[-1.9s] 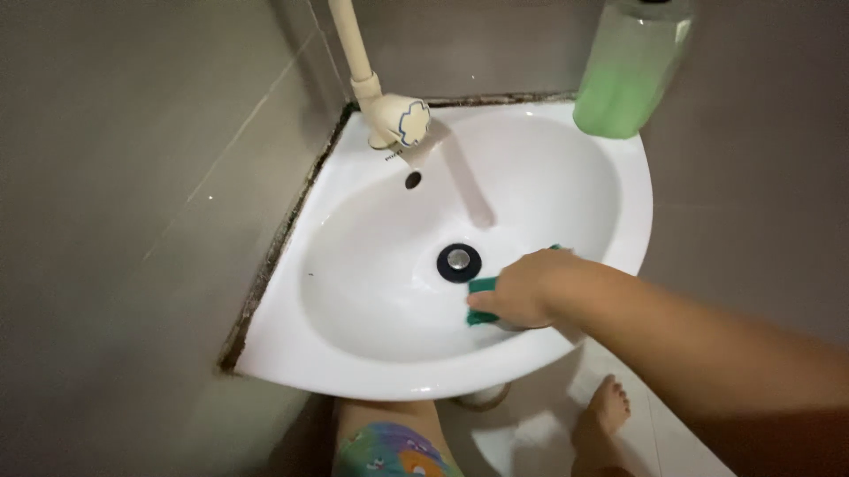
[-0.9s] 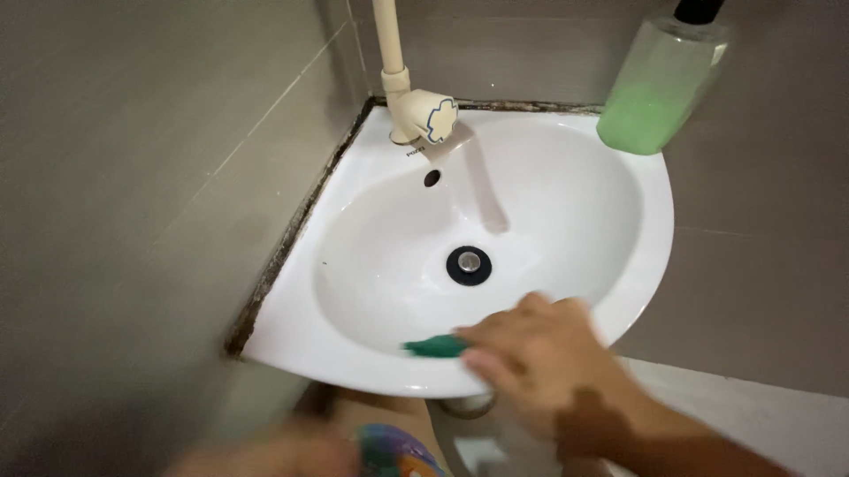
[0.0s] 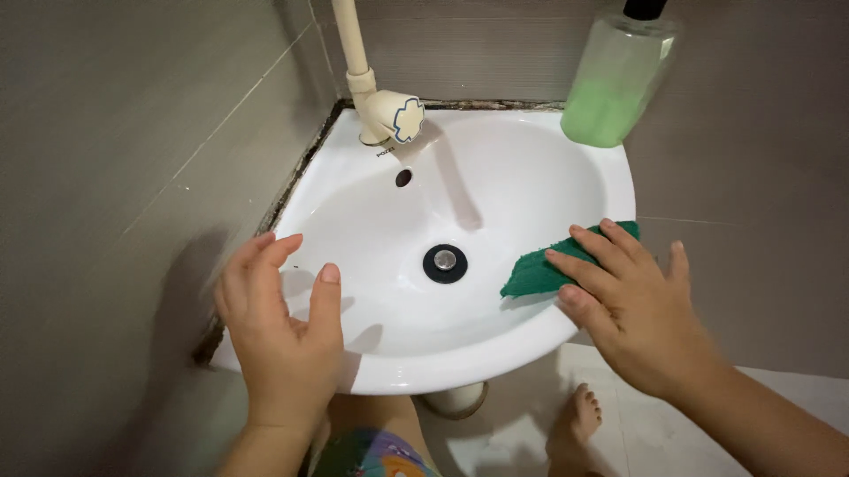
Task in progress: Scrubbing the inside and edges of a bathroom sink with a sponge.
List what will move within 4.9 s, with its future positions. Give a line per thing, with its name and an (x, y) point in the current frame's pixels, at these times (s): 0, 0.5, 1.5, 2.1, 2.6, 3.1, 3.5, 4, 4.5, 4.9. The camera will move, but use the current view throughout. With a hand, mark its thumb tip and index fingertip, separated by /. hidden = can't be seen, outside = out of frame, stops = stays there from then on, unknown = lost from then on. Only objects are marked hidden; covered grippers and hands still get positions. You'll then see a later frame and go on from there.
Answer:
green scouring sponge: (564, 261) (448, 340) (404, 346) (429, 329) (424, 326) (446, 309) (426, 335) stops
left hand: (334, 278)/(299, 243) (337, 277)/(311, 249) (350, 281)/(323, 254) stops
right hand: (566, 292)/(552, 260) (456, 369)/(453, 332) (397, 322)/(449, 370) (430, 323)/(454, 349) (432, 327)/(442, 343) (431, 317)/(468, 343) (414, 315)/(457, 349) (419, 318)/(465, 350) (417, 320)/(457, 337) (409, 324)/(450, 330)

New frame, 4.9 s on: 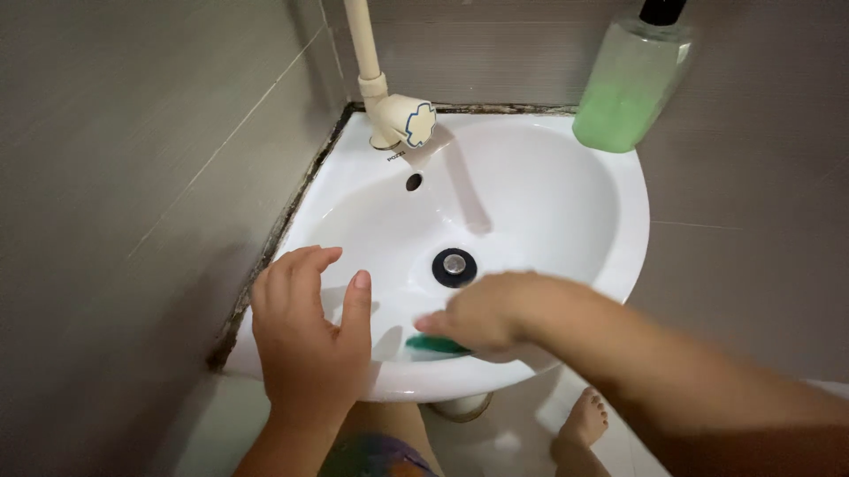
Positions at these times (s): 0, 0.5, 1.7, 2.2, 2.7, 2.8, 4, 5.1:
green scouring sponge: (439, 343) (433, 340) (419, 321) (415, 325) (423, 323) (412, 335) (466, 280) (510, 296)
left hand: (362, 280)/(336, 256) (364, 283)/(333, 258) (368, 285)/(338, 261) (365, 287)/(338, 263) (365, 283)/(338, 261) (366, 283)/(338, 261) (355, 294)/(324, 268) (355, 398)/(329, 373)
right hand: (420, 329)/(460, 335) (421, 325)/(446, 297) (406, 335)/(450, 347) (403, 335)/(442, 357) (431, 334)/(447, 347) (426, 342)/(432, 349) (457, 309)/(493, 326) (515, 366)/(516, 361)

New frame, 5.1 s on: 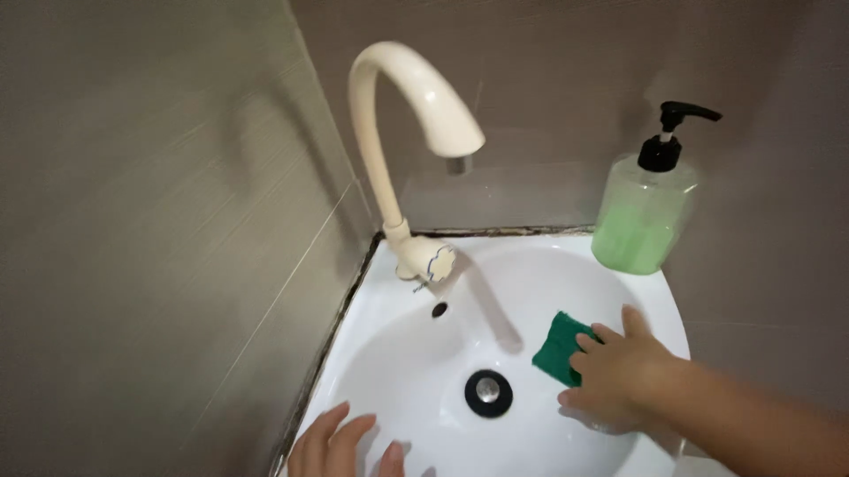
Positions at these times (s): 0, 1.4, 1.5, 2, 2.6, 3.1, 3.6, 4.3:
green scouring sponge: (568, 350) (553, 347) (553, 363) (510, 378) (458, 404) (523, 382) (424, 382) (388, 295)
left hand: (395, 447)/(368, 416) (440, 347)/(419, 304) (438, 349)/(417, 307) (444, 345)/(422, 309) (445, 348)/(436, 317) (556, 373)/(526, 384) (455, 407)/(414, 401) (416, 334)/(371, 261)
right hand: (577, 431)/(573, 423) (536, 361)/(582, 364) (534, 369)/(596, 387) (507, 397)/(551, 419) (488, 424)/(496, 432) (570, 367)/(545, 362) (580, 295)/(594, 311) (599, 302)/(604, 314)

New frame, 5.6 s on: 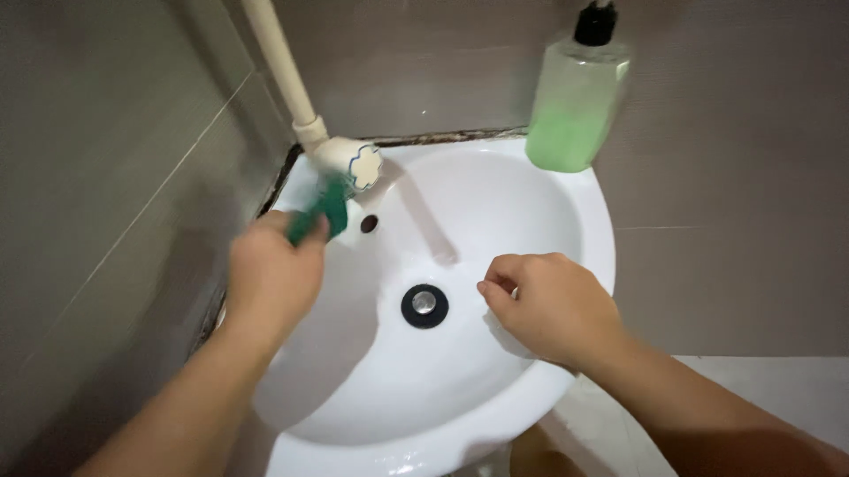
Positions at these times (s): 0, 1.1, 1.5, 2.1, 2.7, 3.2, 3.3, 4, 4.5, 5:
green scouring sponge: (321, 212) (327, 207) (340, 208) (344, 206) (329, 199) (381, 267) (389, 266) (329, 213) (469, 396) (476, 377)
left hand: (323, 232)/(315, 220) (319, 183)/(328, 180) (331, 180)/(328, 182) (334, 181)/(332, 183) (323, 174)/(324, 175) (366, 232)/(377, 229) (371, 239)/(381, 237) (319, 190)/(327, 187) (472, 447)/(455, 414) (486, 387)/(455, 416)

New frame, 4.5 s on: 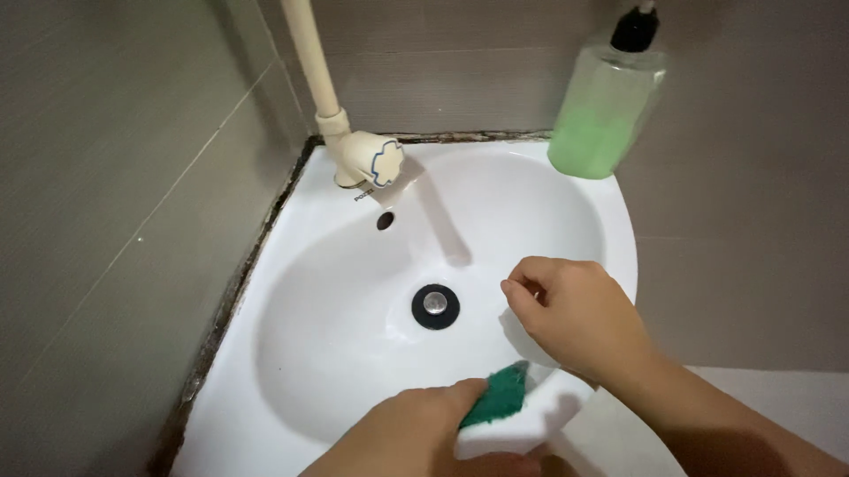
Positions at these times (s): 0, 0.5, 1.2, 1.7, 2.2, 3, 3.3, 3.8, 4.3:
green scouring sponge: (494, 397) (502, 379) (492, 400) (488, 395) (478, 380) (477, 403) (487, 391) (478, 402) (482, 403)
left hand: (498, 449)/(477, 414) (516, 390)/(477, 417) (492, 409)/(461, 429) (482, 414)/(454, 423) (473, 405)/(458, 402) (484, 426)/(446, 427) (489, 408)/(452, 419) (501, 414)/(473, 388) (498, 415)/(477, 390)

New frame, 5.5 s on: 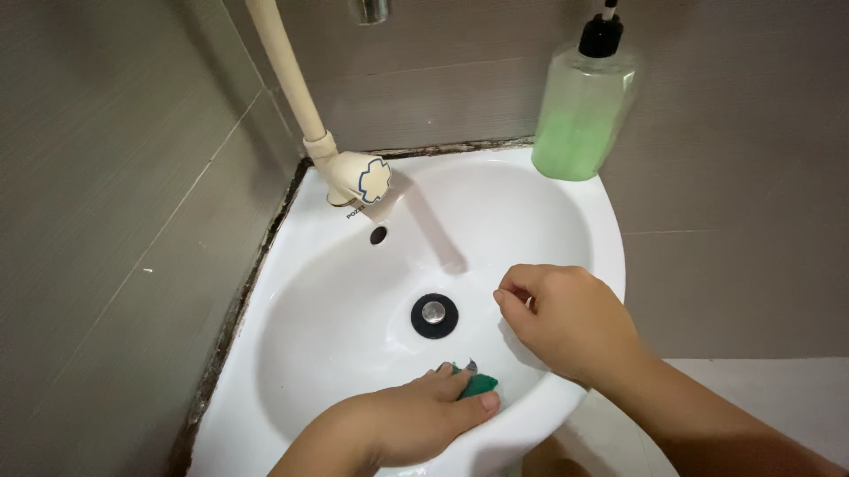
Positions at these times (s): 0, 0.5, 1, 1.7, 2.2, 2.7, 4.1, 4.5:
green scouring sponge: (472, 386) (462, 418) (489, 395) (528, 379) (519, 406) (408, 433) (414, 428) (495, 375)
left hand: (496, 397)/(465, 382) (487, 434)/(443, 446) (496, 423)/(485, 411) (533, 413)/(527, 390) (507, 438)/(503, 387) (417, 423)/(401, 432) (438, 423)/(441, 432) (495, 384)/(491, 371)

